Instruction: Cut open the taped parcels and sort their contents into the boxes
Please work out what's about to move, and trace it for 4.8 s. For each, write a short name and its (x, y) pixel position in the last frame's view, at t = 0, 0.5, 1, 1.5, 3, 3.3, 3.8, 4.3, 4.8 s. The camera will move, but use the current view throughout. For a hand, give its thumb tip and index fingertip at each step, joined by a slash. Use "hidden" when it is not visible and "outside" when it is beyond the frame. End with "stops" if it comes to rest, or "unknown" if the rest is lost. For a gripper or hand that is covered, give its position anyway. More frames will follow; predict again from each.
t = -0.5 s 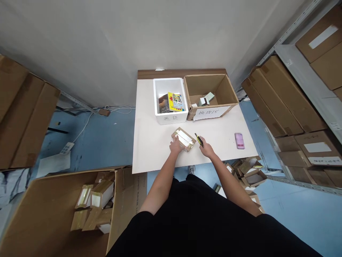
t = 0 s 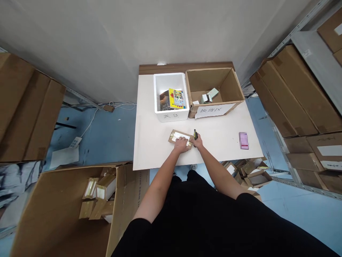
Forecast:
small taped cardboard parcel: (181, 139) (176, 140) (177, 140) (178, 141) (178, 141) (179, 140) (178, 140) (172, 140) (172, 141)
black and yellow utility knife: (196, 135) (192, 141) (195, 143) (196, 145) (206, 139) (192, 139) (191, 141) (189, 141) (191, 143)
left hand: (188, 148)/(188, 141) (183, 149)/(183, 141) (182, 150)/(184, 142) (183, 151)/(184, 143) (184, 139)/(182, 133) (179, 142)/(176, 134) (178, 151)/(183, 146) (180, 149)/(180, 141) (180, 149)/(178, 137)
right hand: (188, 140)/(194, 133) (194, 142)/(194, 143) (193, 143)/(198, 146) (193, 145)/(198, 148) (203, 142)/(205, 141) (185, 140)/(190, 139) (185, 144)/(190, 141) (188, 143)/(190, 145) (188, 144)/(193, 147)

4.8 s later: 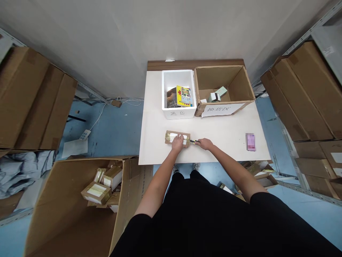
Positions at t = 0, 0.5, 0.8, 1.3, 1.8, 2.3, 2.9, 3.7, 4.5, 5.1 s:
small taped cardboard parcel: (177, 138) (177, 138) (178, 138) (179, 138) (184, 142) (173, 141) (177, 136) (172, 139) (176, 138) (181, 138)
black and yellow utility knife: (196, 141) (194, 141) (196, 142) (199, 141) (195, 135) (184, 140) (186, 140) (172, 136) (189, 150) (196, 148)
left hand: (185, 147)/(184, 134) (184, 142)/(183, 131) (183, 138)/(183, 131) (184, 138)/(183, 131) (183, 145)/(180, 136) (167, 139)/(168, 138) (175, 141)/(171, 138) (174, 146)/(169, 134) (177, 144)/(170, 135) (186, 145)/(187, 137)
right hand: (193, 143)/(198, 145) (197, 142)/(196, 143) (196, 145)/(195, 141) (198, 142)/(198, 139) (190, 135)/(194, 135) (182, 138)/(183, 138) (183, 138)/(182, 137) (172, 137)/(172, 132) (189, 149)/(191, 147) (195, 144)/(195, 143)

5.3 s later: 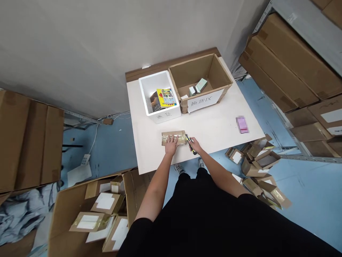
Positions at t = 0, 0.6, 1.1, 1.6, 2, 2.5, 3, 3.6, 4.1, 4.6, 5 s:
black and yellow utility knife: (190, 143) (187, 140) (184, 129) (186, 136) (187, 141) (203, 140) (212, 135) stops
left hand: (180, 144)/(178, 136) (175, 138)/(172, 131) (173, 148)/(176, 137) (177, 144)/(171, 137) (177, 143)/(171, 137) (176, 143)/(171, 137) (177, 144)/(172, 140) (177, 147)/(175, 144) (171, 149)/(169, 143) (161, 148)/(163, 146) (167, 149)/(167, 147)
right hand: (187, 140)/(189, 139) (183, 141)/(188, 135) (178, 135)/(184, 127) unknown

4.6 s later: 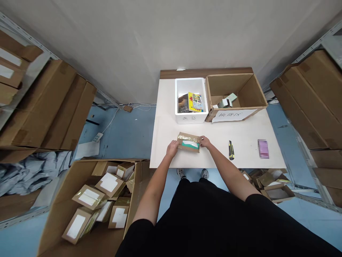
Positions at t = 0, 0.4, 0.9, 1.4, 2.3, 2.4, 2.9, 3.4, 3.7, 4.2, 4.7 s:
small taped cardboard parcel: (189, 142) (187, 143) (188, 143) (190, 146) (189, 151) (189, 151) (191, 150) (194, 149) stops
black and yellow utility knife: (231, 150) (231, 150) (231, 150) (231, 150) (231, 150) (231, 150) (228, 149) (209, 143) (209, 143) (204, 144) (207, 145)
green and white product box: (189, 144) (188, 144) (189, 144) (194, 147) (194, 149) (194, 148) (196, 148) (199, 147) stops
left hand: (178, 148)/(180, 146) (184, 150)/(184, 148) (183, 151)/(183, 146) (192, 144)/(196, 136) (196, 142)/(197, 138) (197, 143)/(197, 138) (194, 144)/(191, 138) (198, 142)/(195, 136) stops
right hand: (197, 141)/(197, 138) (194, 143)/(193, 136) (194, 138)/(192, 137) (196, 146)/(201, 138) (195, 145)/(195, 143) (198, 145)/(198, 142) (227, 150)/(228, 147) (209, 145)/(207, 141) (209, 146)/(207, 140) (206, 149)/(204, 141) (209, 149)/(208, 143)

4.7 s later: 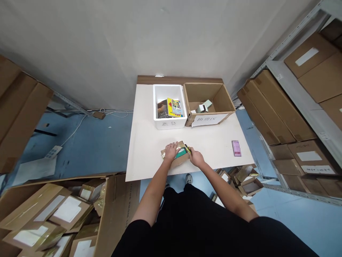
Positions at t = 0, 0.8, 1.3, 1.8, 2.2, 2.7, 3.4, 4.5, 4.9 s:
small taped cardboard parcel: (176, 153) (172, 151) (173, 151) (164, 151) (160, 151) (161, 150) (165, 149) (167, 148) (170, 148)
black and yellow utility knife: (188, 150) (187, 140) (208, 154) stops
green and white product box: (181, 153) (173, 149) (173, 148) (167, 151) (160, 151) (161, 150) (163, 147) (164, 148) (166, 149)
left hand: (180, 147)/(178, 141) (167, 145)/(166, 145) (170, 157)/(170, 158) (164, 164)/(165, 164) (162, 164)/(163, 162) (162, 164)/(164, 163) (163, 165)/(166, 161) (164, 165)/(164, 157) (163, 164)/(164, 156)
right hand: (191, 154)/(189, 148) (181, 143)/(188, 138) (209, 152)/(208, 153) unknown

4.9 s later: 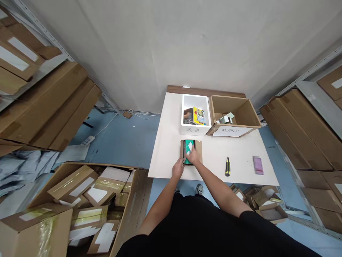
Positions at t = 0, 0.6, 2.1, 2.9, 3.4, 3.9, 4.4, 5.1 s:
green and white product box: (187, 153) (190, 154) (213, 150) (210, 149) (211, 151) (211, 150) (211, 149) (212, 147)
white cylindrical bottle: hidden hidden hidden hidden hidden (210, 149) (224, 140) (239, 122)
left hand: (184, 166)/(185, 159) (183, 165)/(185, 162) (212, 149)/(206, 147) (209, 142)/(208, 139) (210, 148)/(212, 146) (209, 155)/(212, 145) unknown

